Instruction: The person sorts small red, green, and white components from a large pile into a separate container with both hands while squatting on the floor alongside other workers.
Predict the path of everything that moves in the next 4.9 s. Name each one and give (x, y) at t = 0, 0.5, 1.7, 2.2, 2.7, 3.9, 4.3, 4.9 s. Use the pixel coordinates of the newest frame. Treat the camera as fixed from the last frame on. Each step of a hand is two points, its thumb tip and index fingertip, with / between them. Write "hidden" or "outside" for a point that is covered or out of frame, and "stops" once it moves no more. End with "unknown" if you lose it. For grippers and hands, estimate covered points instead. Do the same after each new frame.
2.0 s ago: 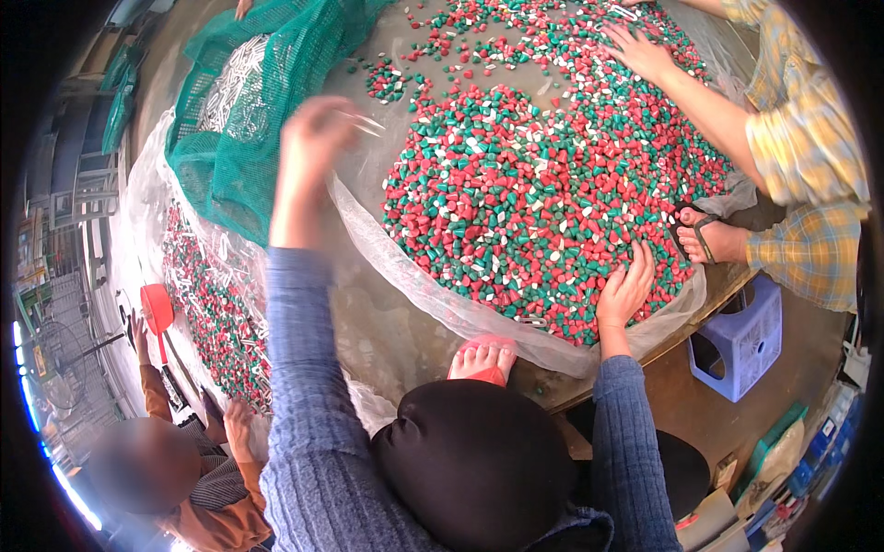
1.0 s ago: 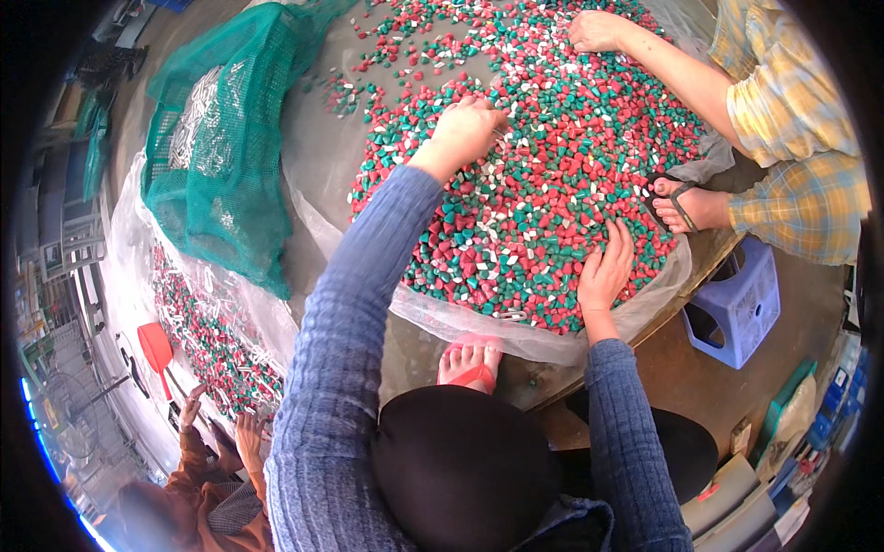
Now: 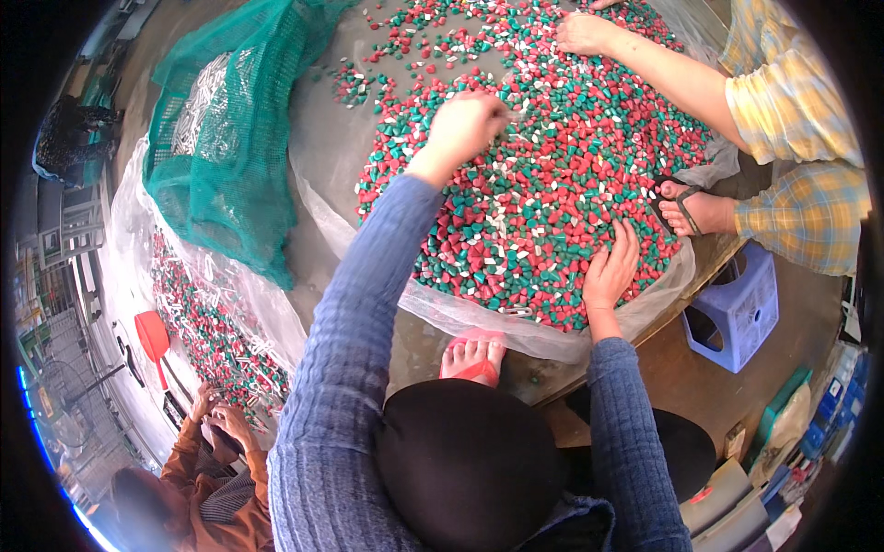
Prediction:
left hand: (504, 120)/(502, 113) (172, 100)/(194, 91) (510, 152)/(509, 139) (464, 142)/(466, 133) (191, 88)/(177, 74) (450, 189)/(439, 151) (446, 196)/(438, 152) (360, 223)/(301, 211)
right hand: (605, 245)/(618, 221) (616, 232)/(633, 213) (518, 187)/(527, 163) (520, 186)/(523, 164) (518, 188)/(519, 162) (513, 103)/(535, 76) (638, 68)/(647, 59) (520, 255)/(516, 205)

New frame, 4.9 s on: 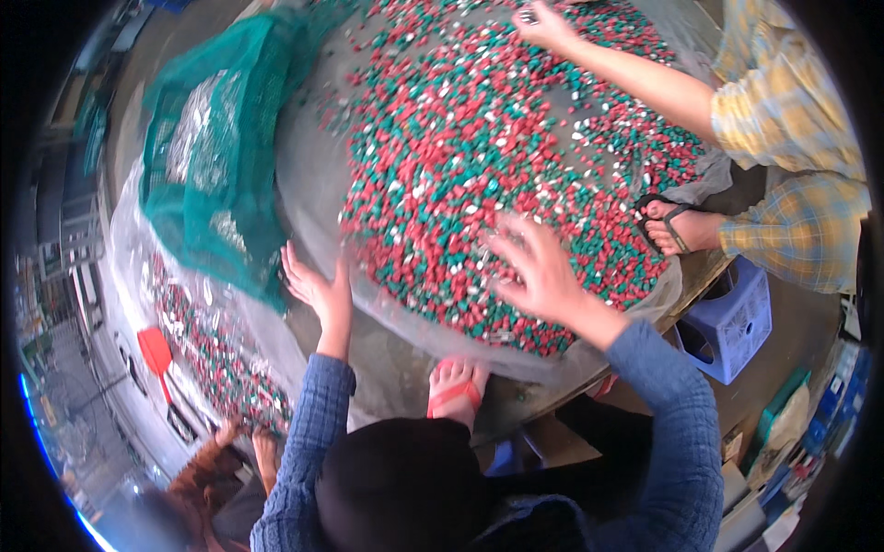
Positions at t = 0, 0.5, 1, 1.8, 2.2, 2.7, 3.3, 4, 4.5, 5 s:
white mesh sheet holding red and green pellets: (490, 172) (499, 175) (508, 192) (507, 156) (495, 154) (534, 110) (517, 176) (473, 84) stops
silver metal clip: hidden hidden (533, 239) (392, 249) hidden hidden hidden hidden hidden hidden
left hand: (343, 254)/(287, 244) (372, 281)/(376, 289) (390, 305)/(391, 309) (411, 250)/(418, 238) (386, 274)/(334, 260) (377, 230)/(374, 180) (366, 347)/(337, 309) (436, 504)/(437, 496) (445, 510)/(443, 505) (443, 506)/(442, 503)
right hand: (495, 283)/(489, 236) (559, 336)/(551, 325) (566, 393)/(561, 388) (566, 390)/(556, 388) (560, 392)/(552, 390) (699, 395)/(700, 386) (578, 422)/(567, 406) (518, 369)/(507, 351) (497, 362)/(491, 354) (492, 465)/(495, 455)

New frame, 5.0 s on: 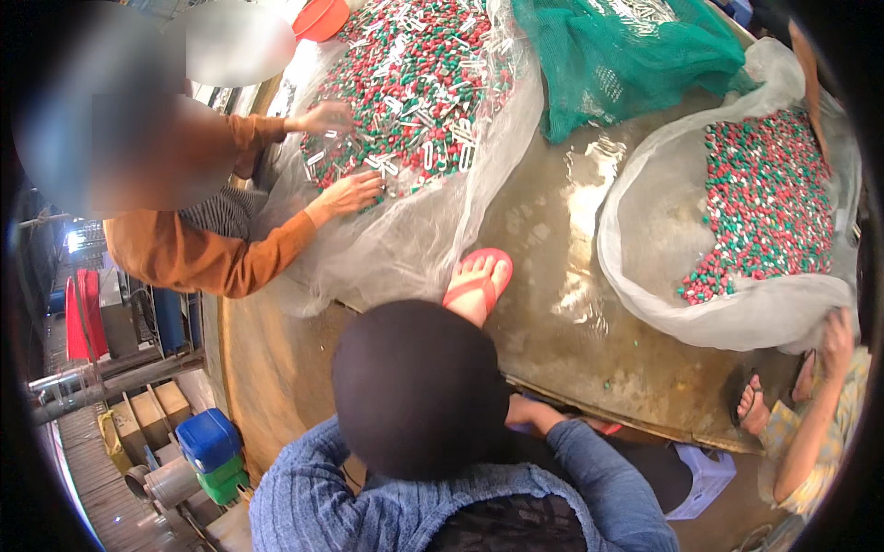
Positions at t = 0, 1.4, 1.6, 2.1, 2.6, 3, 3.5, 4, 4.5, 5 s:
white mesh sheet holding pellets and metal clips: (407, 117) (401, 139) (390, 135) (376, 141) stops
small bunch of silver metal clips: hidden hidden hidden hidden (470, 196) (475, 186) (531, 198) (514, 153) (535, 20) hidden
bunch of silver metal clips: hidden hidden hidden hidden hidden (414, 176) (464, 150) (452, 198) (418, 173) (496, 241)
left hand: (391, 403)/(391, 399) (493, 287)/(502, 262) (422, 161)/(423, 159) (482, 135)/(484, 116) (463, 187)/(474, 178) (419, 174)/(430, 163) (461, 146)/(476, 158) (459, 220)/(457, 211) (414, 182)/(418, 173) (500, 244)/(501, 239)
right hand: (489, 412)/(489, 406) (485, 184)/(522, 169) (486, 195)/(486, 183) (472, 187)/(473, 157) (478, 208)/(485, 187) (475, 195)/(488, 173) (526, 187)/(524, 182) (514, 160)/(523, 148) (554, 43)/(540, 33) (463, 122)/(463, 119)

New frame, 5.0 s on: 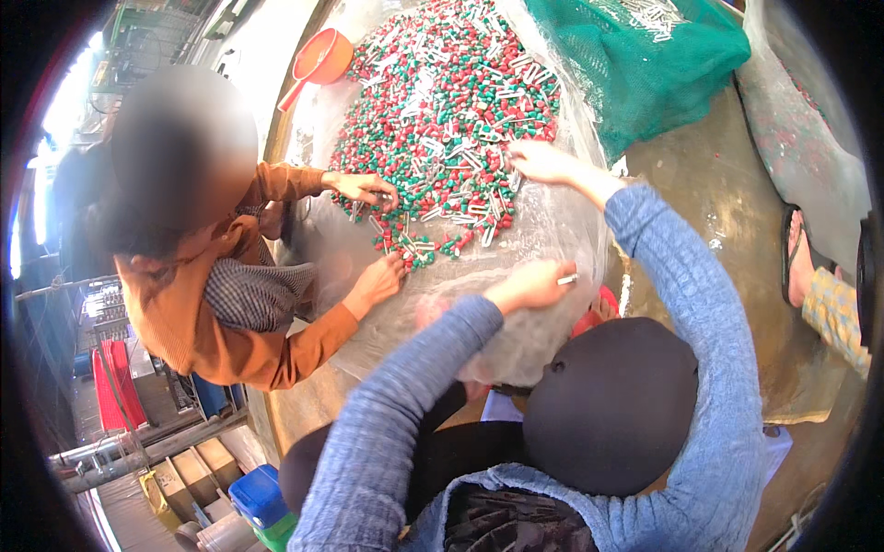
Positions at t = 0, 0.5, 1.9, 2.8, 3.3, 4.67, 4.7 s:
bunch of silver metal clips: (566, 279) (495, 176) (640, 18) hidden hidden hidden hidden
left hand: (572, 282)/(570, 276) (506, 178)/(497, 179) (507, 191)/(502, 166) (542, 222)/(536, 200) (492, 215)/(482, 209) stops
right hand: (515, 162)/(512, 159) (534, 190)/(541, 175) (652, 21)/(630, 5) (562, 157)/(561, 134) (544, 204)/(536, 191) (537, 199)/(545, 184) (537, 197)/(544, 184)

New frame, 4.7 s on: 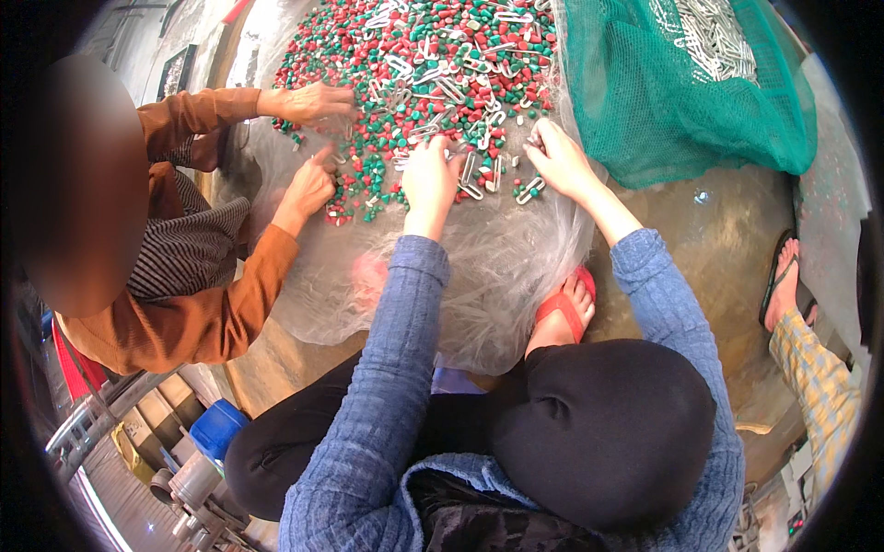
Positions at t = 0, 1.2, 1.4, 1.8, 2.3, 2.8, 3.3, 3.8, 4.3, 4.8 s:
bunch of silver metal clips: (535, 139) (575, 139) (783, 76) hidden hidden hidden hidden hidden hidden hidden
bunch of silver metal clips: hidden hidden hidden hidden (542, 171) (515, 128) (516, 142) (532, 115) (516, 132) (505, 163)
few silver metal clips: hidden hidden hidden hidden (467, 187) (462, 119) (438, 134) (437, 131) (386, 158) (406, 185)
left hand: (462, 156)/(446, 146) (523, 171)/(535, 123) (454, 146)/(454, 124) (478, 175)/(466, 167) (468, 192)/(468, 175) (470, 132)/(461, 117) (452, 138)/(448, 131) (455, 143)/(447, 127) (409, 151)/(397, 144) (423, 183)/(410, 176)
right hand: (524, 147)/(535, 133) (597, 112)/(584, 106) (798, 72)/(793, 64) (538, 175)/(538, 162) (532, 184)/(529, 168) (504, 143)/(522, 132) (511, 156)/(510, 134) (516, 106)/(519, 101) (517, 108)/(517, 111) (488, 138)/(478, 138)

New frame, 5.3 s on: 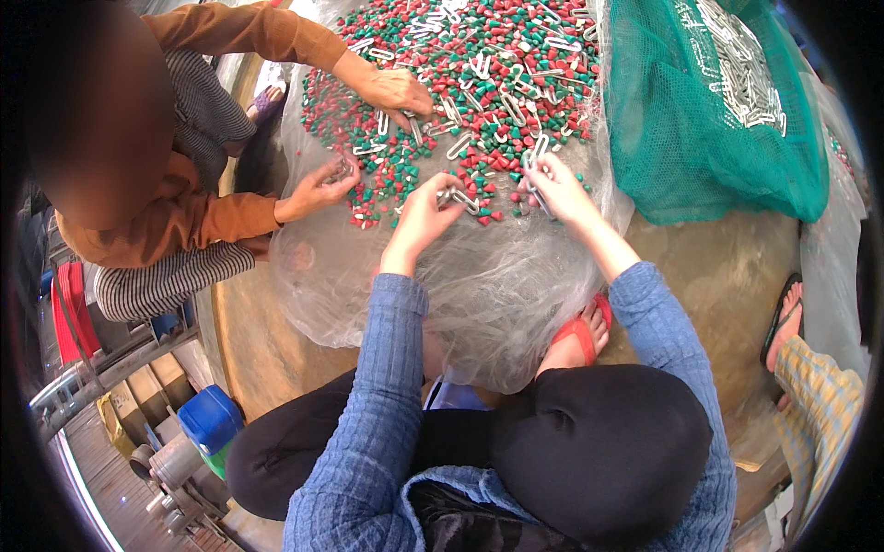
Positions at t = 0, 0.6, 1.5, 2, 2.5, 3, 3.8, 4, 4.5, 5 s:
small bunch of silver metal clips: hidden hidden hidden hidden (507, 137) (455, 139) (468, 129) (492, 130) (459, 127) (435, 168)
small bunch of silver metal clips: hidden hidden hidden hidden (542, 149) (579, 135) (566, 151) (567, 157) (533, 148) (549, 167)
left hand: (462, 207)/(461, 194) (563, 197)/(545, 154) (464, 64)/(463, 62) (453, 147)/(461, 142) (512, 145)/(500, 133) (452, 134)/(461, 130) (482, 135)/(472, 124) (502, 137)/(490, 129) (476, 131)/(450, 126) (440, 156)/(436, 153)
right hand: (524, 176)/(523, 173) (564, 150)/(541, 152) (555, 117)/(553, 78) (521, 212)/(505, 199) (541, 160)/(546, 142) (566, 139)/(567, 129) (559, 156)/(568, 147) (558, 161)/(570, 158) (525, 158)/(539, 145) (547, 181)/(540, 161)

